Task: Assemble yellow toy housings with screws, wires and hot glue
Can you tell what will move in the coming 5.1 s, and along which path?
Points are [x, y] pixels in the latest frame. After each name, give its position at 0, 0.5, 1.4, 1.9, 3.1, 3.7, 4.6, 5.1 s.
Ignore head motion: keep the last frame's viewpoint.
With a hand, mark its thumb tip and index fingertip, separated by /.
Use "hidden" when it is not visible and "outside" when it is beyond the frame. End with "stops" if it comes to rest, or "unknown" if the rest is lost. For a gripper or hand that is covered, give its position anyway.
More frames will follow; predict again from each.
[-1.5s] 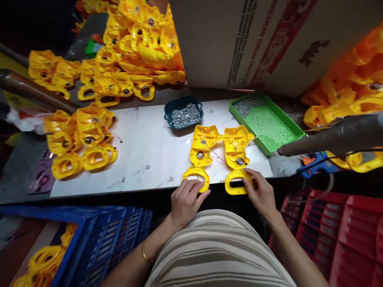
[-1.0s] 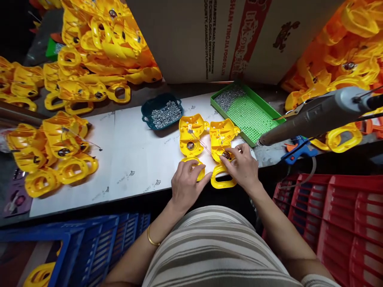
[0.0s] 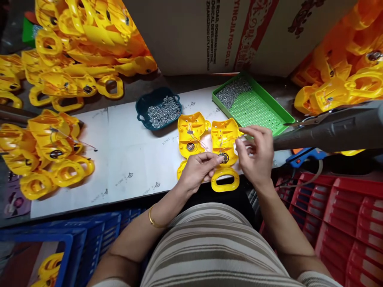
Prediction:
left hand: [227, 157]/[221, 162] [227, 156]/[228, 166] [218, 153]/[215, 144] [219, 156]/[218, 146] [221, 155]/[215, 146] [206, 152]/[204, 149] [223, 154]/[223, 153] [225, 161]/[226, 157]
right hand: [238, 143]/[238, 134] [232, 166]/[228, 158] [225, 156]/[224, 151] [225, 155]/[222, 149] [225, 155]/[224, 154] [243, 157]/[240, 151] [222, 160]/[220, 155] [223, 164]/[222, 161]

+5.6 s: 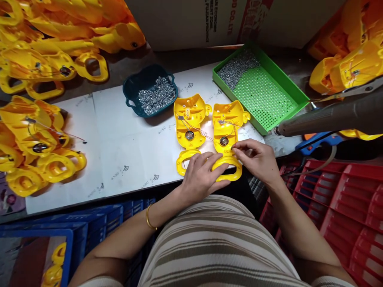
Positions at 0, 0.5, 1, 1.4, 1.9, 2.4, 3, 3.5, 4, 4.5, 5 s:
yellow toy housing half with loop handle: [190, 135] [190, 135] [190, 135] [190, 135] [191, 135] [186, 137] [186, 137] [191, 136] [190, 144] stops
small round wired speaker: [189, 136] [189, 136] [189, 136] [189, 136] [190, 137] [191, 144] [186, 147] [189, 141] [187, 146] stops
left hand: [228, 180]/[227, 166] [223, 181]/[221, 176] [227, 183]/[222, 178] [228, 186]/[223, 175] [194, 143]/[191, 136] [185, 138]/[187, 142] [186, 144]/[184, 141] [187, 149]/[181, 127] [189, 158]/[172, 132] [191, 152]/[167, 127] [190, 149]/[172, 124]
right hand: [235, 151]/[233, 148] [229, 154]/[227, 154] [234, 167]/[228, 154] [232, 163]/[229, 151] [198, 143]/[199, 140] [191, 149]/[192, 139] [191, 151]/[189, 143] [191, 144]/[193, 138] [190, 147]/[192, 143] [191, 150]/[191, 145] [194, 148]/[195, 145]

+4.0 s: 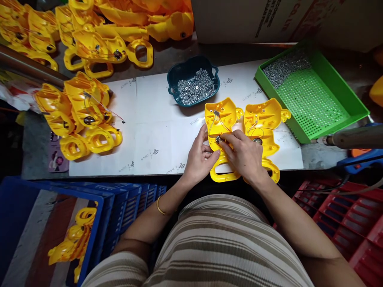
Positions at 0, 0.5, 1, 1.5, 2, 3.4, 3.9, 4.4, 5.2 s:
left hand: [219, 152]/[206, 123] [220, 146]/[201, 117] [219, 144]/[206, 115] [217, 144]/[206, 115] [214, 146]/[199, 118] [218, 148]/[226, 146] [213, 144]/[217, 135] [219, 167]/[213, 162] [218, 166]/[213, 164]
right hand: [221, 141]/[221, 138] [222, 144]/[220, 140] [225, 143]/[223, 140] [225, 143]/[224, 141] [249, 134]/[246, 130] [228, 154]/[226, 152] [230, 151]/[227, 149] [223, 153]/[221, 153] [224, 154]/[221, 154]

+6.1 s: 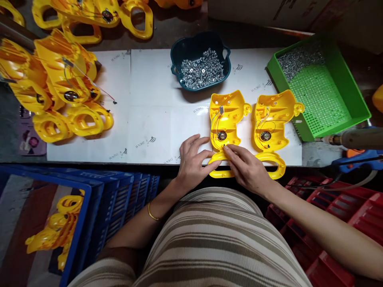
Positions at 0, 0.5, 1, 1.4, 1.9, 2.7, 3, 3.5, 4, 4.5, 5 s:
small wired circuit board: [221, 110] [221, 110] [223, 113] [229, 116] [234, 114] [234, 115] [235, 116] [232, 120] [228, 120] [231, 118] [232, 117]
grey electric screwdriver: [364, 139] [364, 139] [364, 139] [364, 139] [364, 139] [364, 139] [364, 139] [364, 139] [364, 139] outside outside
left hand: [217, 160]/[214, 157] [217, 162]/[213, 159] [218, 126]/[214, 119] [222, 126]/[220, 126] [223, 129]/[220, 131] [233, 116]/[235, 111] [232, 118]/[234, 115] [231, 120]/[232, 115] [228, 119]/[228, 116] [228, 115]/[228, 113] [229, 115]/[229, 113]
right hand: [231, 163]/[223, 148] [230, 161]/[224, 149] [232, 115]/[217, 104] [236, 113]/[229, 113] [237, 116]/[234, 115] [239, 114]/[240, 119] [243, 112]/[238, 113] [268, 147]/[264, 139] [382, 159]/outside outside outside

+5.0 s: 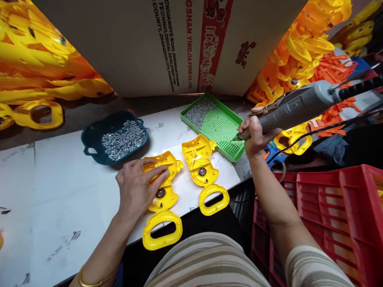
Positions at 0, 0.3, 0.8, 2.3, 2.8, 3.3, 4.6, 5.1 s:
yellow toy housing half with loop handle: [162, 193] [163, 193] [162, 193] [160, 200] [152, 201] [152, 197] stops
small wired circuit board: [167, 171] [167, 172] [167, 172] [171, 172] [161, 177] stops
grey electric screwdriver: [291, 111] [290, 111] [293, 110] hidden [243, 172] [265, 153] [273, 173] [273, 173]
left hand: [164, 171]/[166, 167] [164, 171]/[166, 167] [165, 171]/[166, 168] [169, 173]/[169, 170] [158, 176]/[158, 174] [202, 170]/[195, 157] [204, 169]/[199, 154] [207, 163]/[208, 145]

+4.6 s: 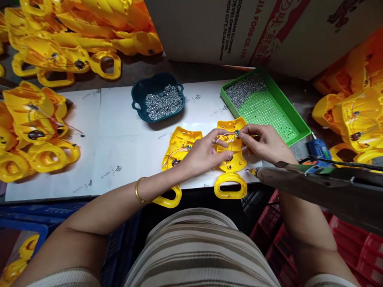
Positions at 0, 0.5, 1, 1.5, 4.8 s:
grey electric screwdriver: [329, 188] [329, 188] [329, 188] [342, 179] hidden
left hand: [231, 152]/[229, 135] [236, 148]/[243, 128] [238, 141]/[240, 137] [233, 139]/[233, 137] [232, 139]/[232, 141]
right hand: [237, 137]/[239, 142] [240, 141]/[242, 147] [251, 132]/[250, 144] [319, 193]/[294, 149] unknown

